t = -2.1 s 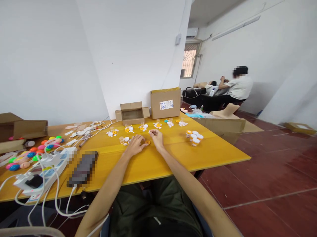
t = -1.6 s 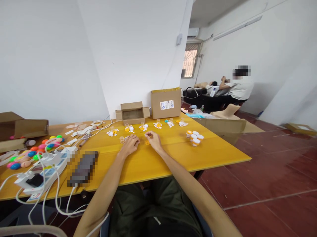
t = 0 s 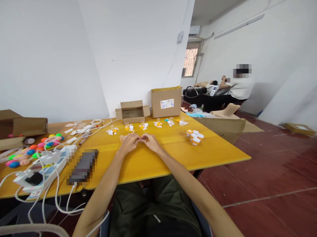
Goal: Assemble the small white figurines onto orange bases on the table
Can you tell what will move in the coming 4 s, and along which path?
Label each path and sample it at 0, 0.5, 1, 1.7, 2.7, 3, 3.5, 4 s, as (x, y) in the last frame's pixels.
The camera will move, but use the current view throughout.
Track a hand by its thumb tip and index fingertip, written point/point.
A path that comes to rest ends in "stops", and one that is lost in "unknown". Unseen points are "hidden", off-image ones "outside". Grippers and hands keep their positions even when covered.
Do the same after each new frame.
left hand: (138, 140)/(141, 142) (138, 140)/(140, 142) (136, 140)/(138, 142) (135, 140)/(138, 143) (136, 143)/(138, 145) (136, 143)/(138, 145) (134, 142)/(138, 143) (129, 138)/(134, 137)
right hand: (139, 141)/(140, 140) (140, 141)/(139, 141) (141, 142)/(139, 143) (142, 140)/(139, 140) (142, 141)/(138, 141) (142, 141)/(140, 141) (141, 142)/(138, 142) (137, 145)/(132, 143)

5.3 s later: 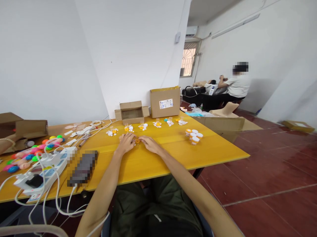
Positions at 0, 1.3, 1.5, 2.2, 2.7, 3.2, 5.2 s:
left hand: (133, 141)/(137, 140) (134, 139)/(136, 138) (133, 140)/(135, 138) (125, 140)/(127, 138) (119, 140)/(121, 139) (111, 140)/(113, 139) (102, 141)/(105, 142)

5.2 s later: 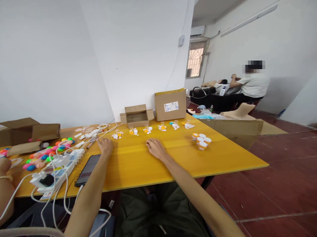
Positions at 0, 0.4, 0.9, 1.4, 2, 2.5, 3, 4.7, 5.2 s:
clear capsule with white lid: (195, 137) (195, 137) (195, 137) (170, 139) (142, 141) (139, 143) (141, 144) stops
left hand: (108, 144)/(111, 144) (112, 143)/(115, 142) (130, 142)/(134, 141) (135, 143)/(138, 144) (143, 148)/(143, 141) (144, 146)/(140, 141) (143, 148)/(143, 142) (145, 148)/(143, 145) (145, 148)/(144, 145)
right hand: (147, 144)/(145, 146) (147, 146)/(145, 147) (165, 141)/(164, 140) (191, 135)/(188, 136) (139, 144)/(139, 140) (139, 147)/(139, 143) (141, 145)/(142, 143) unknown

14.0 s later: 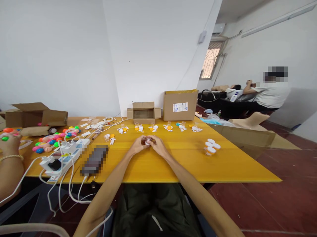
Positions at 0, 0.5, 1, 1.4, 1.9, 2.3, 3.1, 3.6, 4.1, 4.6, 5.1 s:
left hand: (150, 146)/(149, 140) (150, 146)/(149, 141) (151, 147)/(148, 139) (150, 147)/(149, 138) (149, 141)/(148, 140) (148, 139)/(148, 139) (151, 146)/(147, 141) stops

